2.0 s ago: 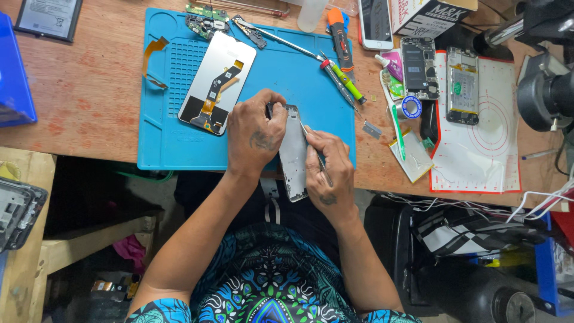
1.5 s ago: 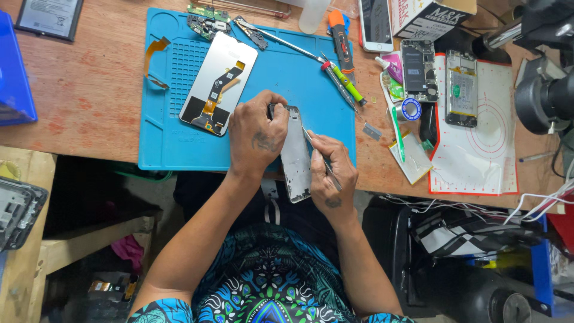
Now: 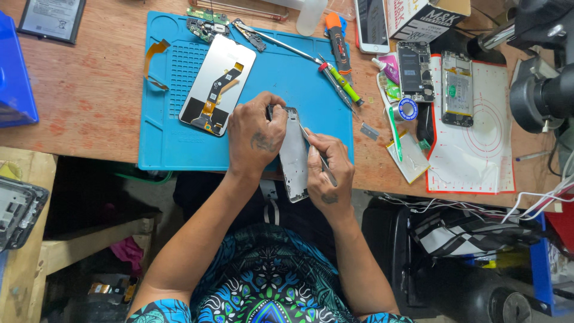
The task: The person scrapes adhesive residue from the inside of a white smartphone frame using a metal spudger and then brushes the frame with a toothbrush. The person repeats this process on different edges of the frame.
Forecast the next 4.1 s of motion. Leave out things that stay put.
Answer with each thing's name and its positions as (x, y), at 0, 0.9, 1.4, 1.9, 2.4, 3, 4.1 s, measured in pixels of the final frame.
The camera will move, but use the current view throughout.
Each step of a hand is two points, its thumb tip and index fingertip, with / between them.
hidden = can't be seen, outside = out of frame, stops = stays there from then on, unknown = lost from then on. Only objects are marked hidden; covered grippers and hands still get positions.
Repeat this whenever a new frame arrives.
white smartphone frame: (293, 155) (294, 153) (288, 148) (286, 145) (286, 144) (289, 146) (281, 134)
thin metal spudger: (321, 159) (322, 158) (387, 157) (355, 142) stops
green and white toothbrush: (390, 117) (390, 117) (390, 117) (381, 114) (381, 110) (300, 143) (328, 197)
left hand: (278, 107)/(281, 108) (278, 104)/(281, 105) (271, 98)/(279, 99) (269, 95)/(273, 94) (271, 101)/(272, 96) (270, 100)/(271, 99) (259, 90)/(258, 85)
right hand: (313, 148)/(309, 138) (312, 148)/(309, 135) (377, 142)/(375, 126) (382, 133)/(386, 117) (395, 136)/(393, 118) (317, 161)/(308, 140) (351, 203)/(347, 185)

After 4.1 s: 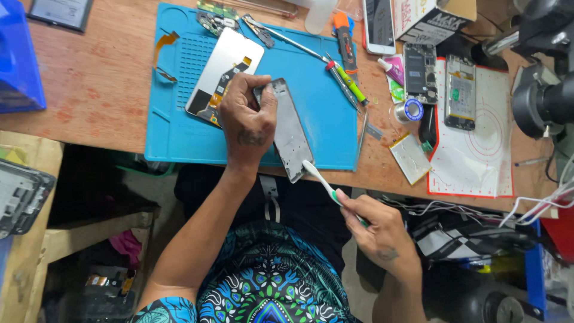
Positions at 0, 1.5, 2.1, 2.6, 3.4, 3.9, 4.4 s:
white smartphone frame: (287, 131) (289, 139) (190, 175) (181, 185) (179, 189) stops
green and white toothbrush: (335, 195) (345, 112) (356, 160) (352, 165) (343, 129) (325, 111) (294, 122)
left hand: (268, 87)/(267, 82) (263, 95)/(268, 91) (139, 141)/(141, 127) (128, 153)/(132, 138) (126, 154)/(125, 140) (130, 158)/(129, 144) (128, 156)/(133, 144)
right hand: (354, 203)/(351, 185) (349, 133)/(349, 112) (357, 176)/(358, 161) (347, 177)/(349, 163) (339, 146)/(341, 131) (326, 122)/(326, 104) (300, 138)/(295, 119)

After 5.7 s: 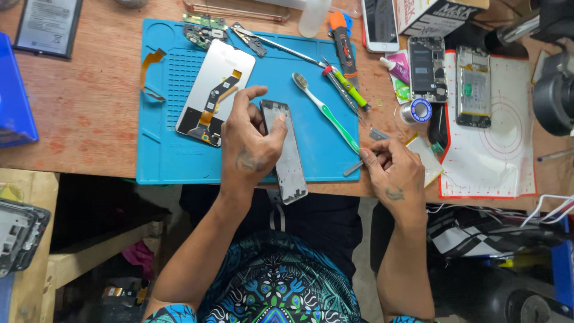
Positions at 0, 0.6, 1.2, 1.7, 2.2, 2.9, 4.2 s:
thin metal spudger: (362, 162) (380, 166) (324, 151) (321, 159) (324, 159) (326, 172) (334, 184)
left hand: (279, 119)/(263, 92) (274, 135)/(264, 92) (270, 134)/(275, 131) (269, 136)/(273, 133) (270, 136)/(273, 139) (289, 127)/(259, 84) (275, 135)/(275, 106)
right hand: (362, 152)/(375, 150) (387, 167)/(378, 150) (319, 148)/(316, 144) (315, 149)/(311, 151) (309, 141)/(307, 144) (297, 143)/(302, 137) (313, 169)/(314, 162)

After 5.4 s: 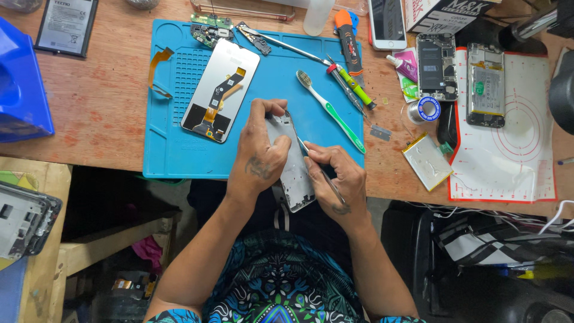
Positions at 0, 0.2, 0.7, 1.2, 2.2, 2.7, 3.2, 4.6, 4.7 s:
thin metal spudger: (323, 173) (321, 171) (318, 174) (322, 173) (320, 173) (318, 171) (316, 167) (313, 162) (314, 163)
right hand: (308, 160)/(312, 155) (305, 156)/(308, 152) (301, 159)/(306, 153) (308, 159)/(311, 154) (306, 157)/(311, 155) (306, 154)/(311, 153) (305, 149)/(308, 149) (301, 144)/(305, 142) (301, 144)/(304, 143)

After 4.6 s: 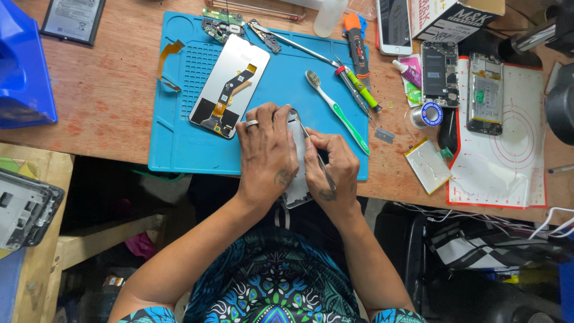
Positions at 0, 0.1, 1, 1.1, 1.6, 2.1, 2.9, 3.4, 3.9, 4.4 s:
thin metal spudger: (320, 161) (321, 162) (313, 152) (313, 156) (316, 162) (325, 141) (338, 156) (339, 153) (342, 162) (339, 164)
left hand: (291, 134)/(287, 107) (292, 132)/(286, 107) (292, 135)/(284, 108) (291, 134)/(285, 106) (289, 133)/(285, 107) (289, 134)/(281, 101) (298, 144)/(301, 107) (299, 144)/(302, 109) (292, 139)/(297, 103) (318, 172)/(295, 121)
right hand: (309, 142)/(313, 141) (309, 143)/(312, 141) (303, 135)/(308, 134) (304, 140)/(308, 137) (307, 142)/(310, 142) (307, 126)/(310, 125) (324, 141)/(327, 139) (325, 142)/(329, 138) (331, 145)/(335, 143) (329, 148)/(334, 146)

